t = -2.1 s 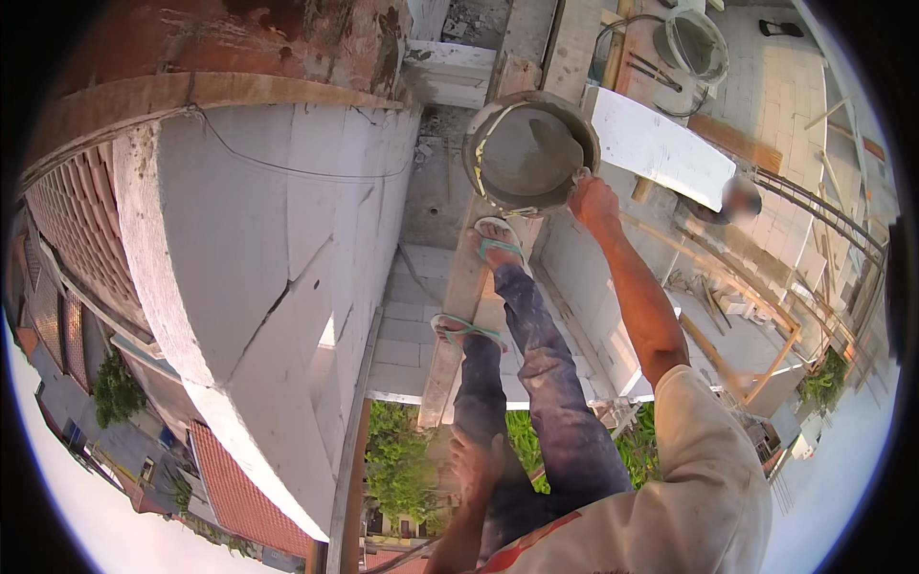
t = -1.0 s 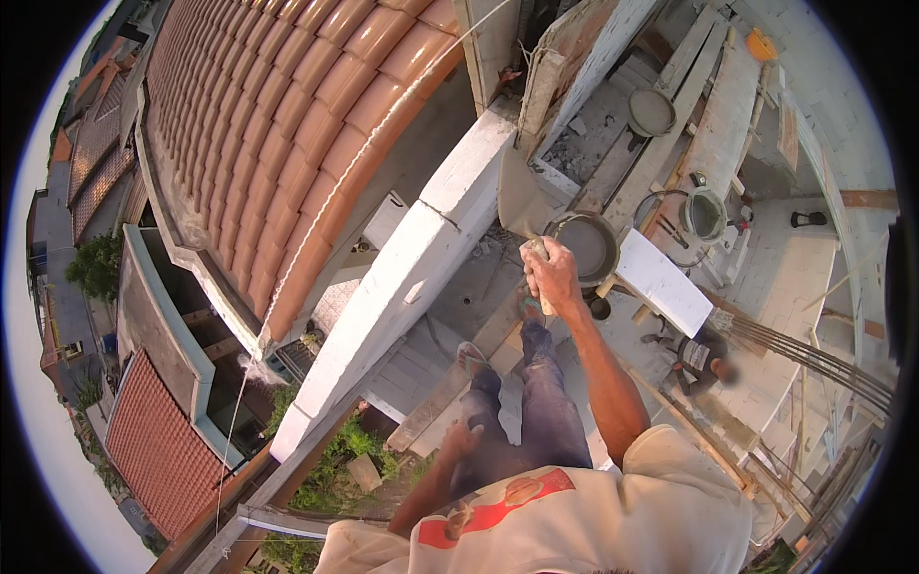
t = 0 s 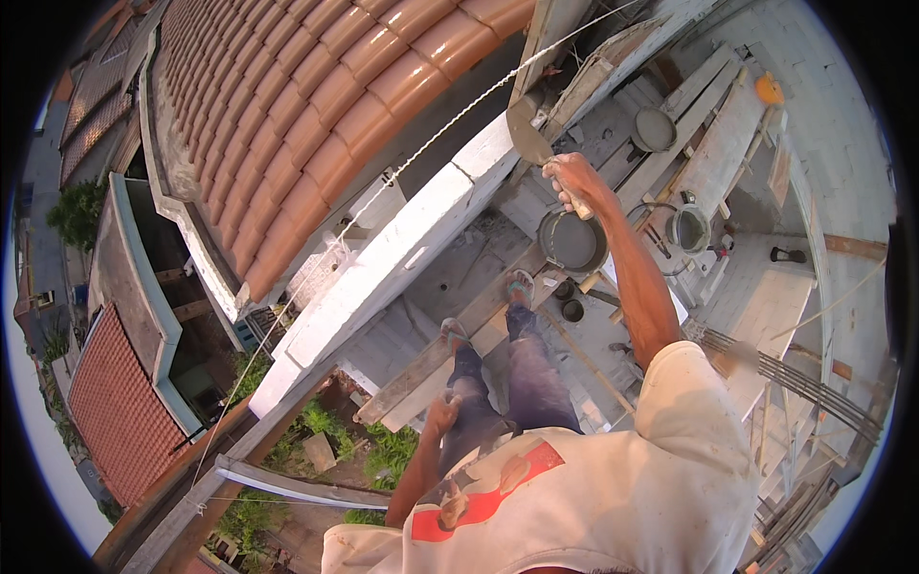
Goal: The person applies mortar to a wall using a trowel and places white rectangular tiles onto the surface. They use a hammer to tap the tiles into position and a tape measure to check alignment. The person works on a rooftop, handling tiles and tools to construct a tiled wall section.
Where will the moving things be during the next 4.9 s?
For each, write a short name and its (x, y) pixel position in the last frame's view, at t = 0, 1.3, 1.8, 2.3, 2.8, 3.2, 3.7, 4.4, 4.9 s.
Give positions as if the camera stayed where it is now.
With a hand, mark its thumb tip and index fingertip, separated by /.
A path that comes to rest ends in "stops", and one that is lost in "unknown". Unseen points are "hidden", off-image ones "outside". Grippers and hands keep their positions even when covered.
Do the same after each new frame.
wooden-handled trowel: (546, 158) (585, 274) (572, 262) (568, 247) (510, 150) (526, 164) (539, 161) (477, 287) (590, 253)
left hand: (459, 396)/(451, 393) (479, 419)/(438, 397) (470, 416)/(433, 388) (469, 403)/(441, 383) (459, 399)/(445, 387) (456, 393)/(442, 384) (455, 388)/(443, 379) (458, 397)/(435, 380) (471, 408)/(429, 387)
right hand: (549, 169)/(551, 175) (581, 283)/(585, 286) (566, 273)/(569, 272) (584, 263)/(586, 263) (538, 157)/(531, 146) (536, 179)/(540, 186) (541, 168)/(547, 182) (490, 304)/(497, 302) (591, 263)/(593, 263)

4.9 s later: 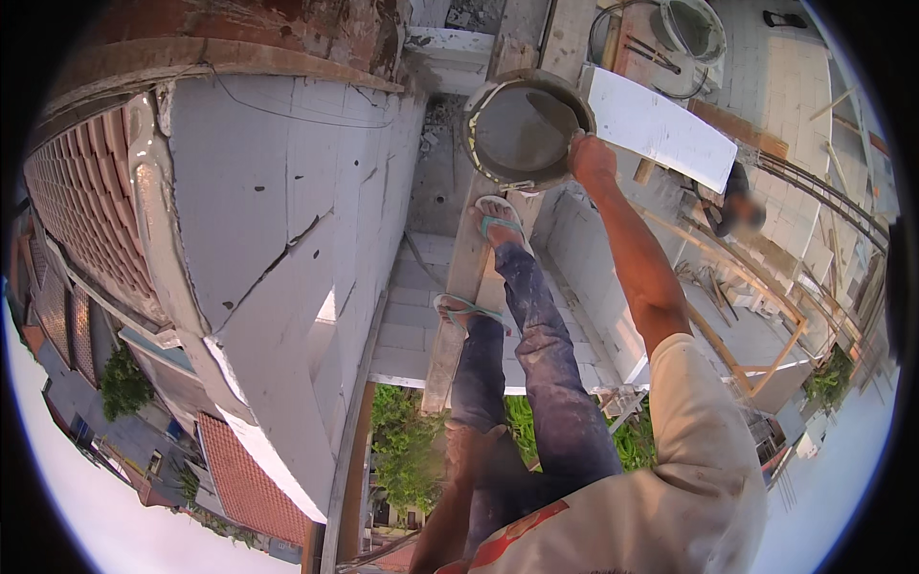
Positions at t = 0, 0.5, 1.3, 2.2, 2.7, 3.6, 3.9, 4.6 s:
wooden-handled trowel: (566, 129) (544, 157) (246, 375) (290, 290) (304, 450) (500, 281) (538, 198) (550, 173)
left hand: (502, 428)/(447, 422) (499, 431)/(452, 425) (464, 442)/(450, 428) (438, 458)/(428, 443) (451, 458)/(439, 442) (448, 462)/(446, 447) (473, 443)/(433, 421) (473, 398)/(429, 381)
right hand: (575, 146)/(579, 142) (564, 168)/(570, 153) (272, 395)/(255, 379) (315, 339)/(332, 300) (308, 463)/(336, 461) (486, 311)/(495, 308) (528, 233)/(534, 232) (553, 202)/(567, 195)

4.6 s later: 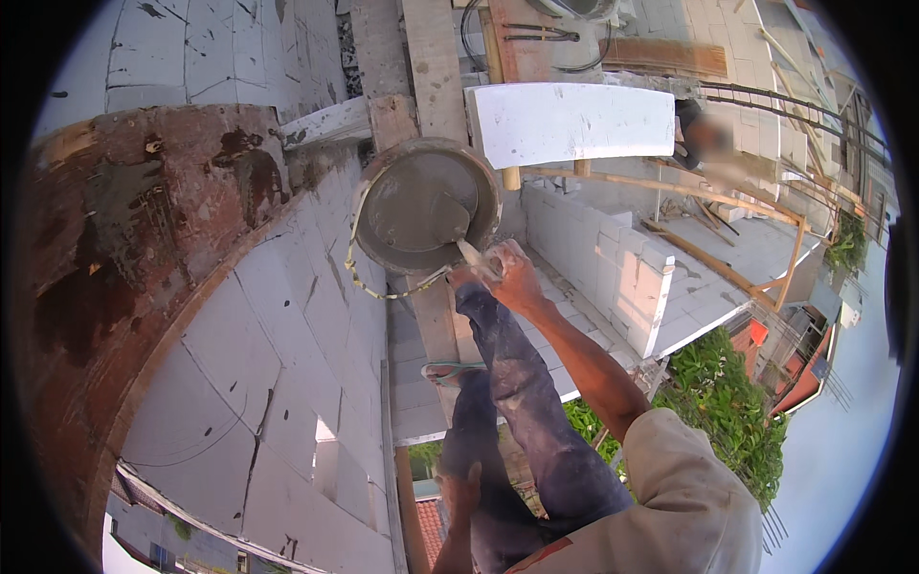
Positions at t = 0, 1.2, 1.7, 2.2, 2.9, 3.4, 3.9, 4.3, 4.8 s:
wooden-handled trowel: (464, 244) (447, 234) stops
white rectangular block: (574, 122) (588, 137) (604, 128) (644, 209) outside outside outside outside outside
left hand: (478, 466)/(436, 461) (477, 468)/(435, 459) (469, 442)/(431, 441) (450, 455)/(422, 446) (530, 552)/(488, 564) outside outside outside outside
right hand: (481, 268)/(494, 253) (579, 159)/(573, 162) (580, 172)/(617, 183) (654, 250)/(665, 248) (690, 544)/(688, 532) outside outside outside outside

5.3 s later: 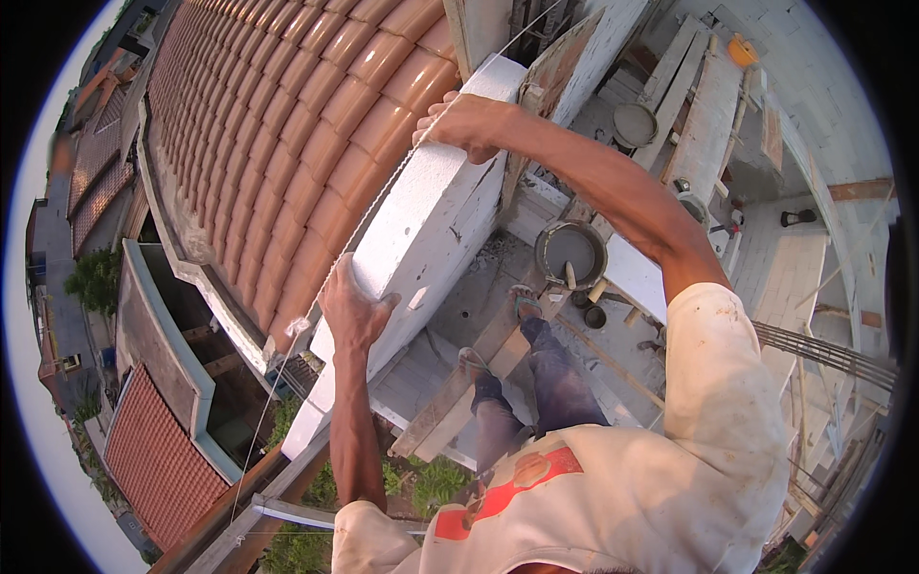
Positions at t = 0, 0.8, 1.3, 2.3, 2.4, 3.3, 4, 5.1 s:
white rectangular block: (431, 194) (424, 208) (425, 207) (405, 244) (406, 243) (414, 248) (418, 248) (417, 219)
left hand: (392, 302)/(347, 258) (388, 287)/(353, 242) (390, 287)/(357, 242) (386, 340)/(352, 314) (392, 339)/(357, 312) (387, 338)/(360, 310) (387, 334)/(365, 310) (374, 349)/(340, 342)
right hand: (469, 152)/(422, 148) (485, 152)/(426, 135) (467, 157)/(432, 141) (496, 141)/(441, 129) (497, 139)/(440, 127) (503, 134)/(448, 123) (507, 135)/(452, 121) (533, 323)/(529, 305)

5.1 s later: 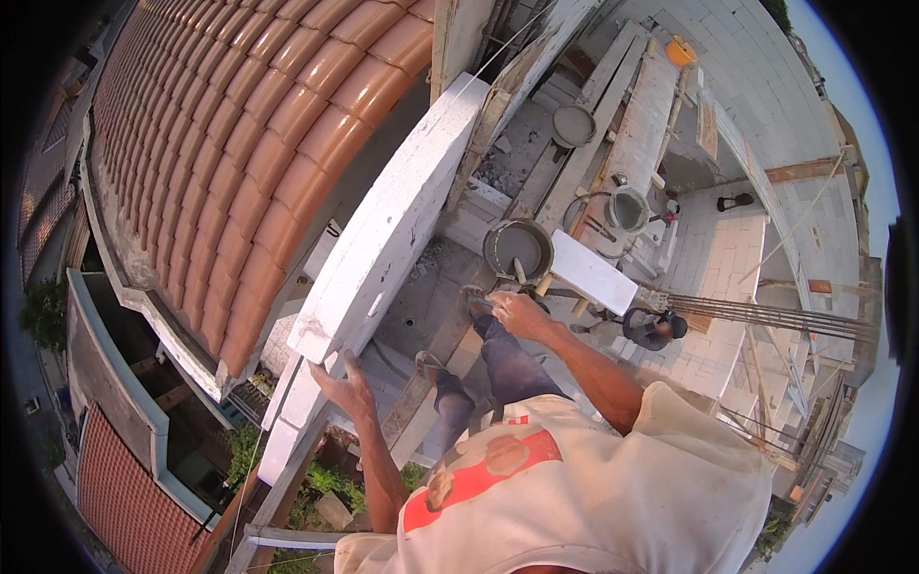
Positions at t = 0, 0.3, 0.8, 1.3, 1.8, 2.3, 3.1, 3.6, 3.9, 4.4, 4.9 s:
claw hammer: hidden hidden hidden outside outside outside (570, 257) (503, 243) (504, 178) (507, 132) (513, 129)
left hand: (347, 353)/(311, 350) (422, 398)/(404, 384) (458, 408)/(443, 401) (461, 369)/(458, 370) (441, 373)/(435, 373) (468, 417)/(459, 420) (583, 286)/(554, 246) (522, 239)/(506, 226) (427, 198)/(411, 160) (407, 194)/(412, 162) (408, 193)/(415, 157)
right hand: (498, 313)/(492, 297) (574, 417)/(574, 416) (539, 366)/(535, 353) (555, 350)/(553, 337) (642, 43)/(652, 30) outside (603, 205)/(596, 214) (519, 273)/(523, 233) (504, 194)/(506, 152) (505, 151)/(507, 108) (513, 142)/(510, 102)

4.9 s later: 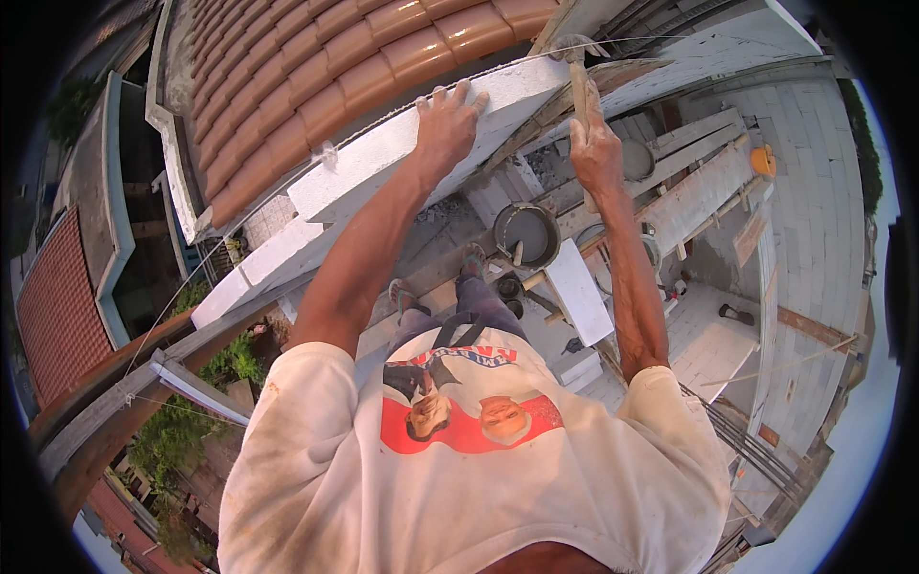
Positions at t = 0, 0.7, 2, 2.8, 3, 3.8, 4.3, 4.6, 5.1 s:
claw hammer: (582, 112) (587, 123) (603, 125) (530, 146) (509, 129) (755, 97) (767, 6) (768, 3) outside
left hand: (462, 119)/(484, 92) (423, 199)/(415, 192) (336, 227)/(322, 198) (335, 253)/(304, 237) (374, 286)/(354, 267) (434, 268)/(428, 264) (414, 287)/(407, 284) (411, 280)/(404, 278) (423, 273)/(412, 266)
right hand: (576, 121)/(591, 88) (580, 134)/(591, 100) (588, 148)/(603, 116) (521, 147)/(540, 127) (494, 124)/(513, 113) (747, 112)/(771, 100) (764, 6)/(758, 4) outside (777, 5)/outside

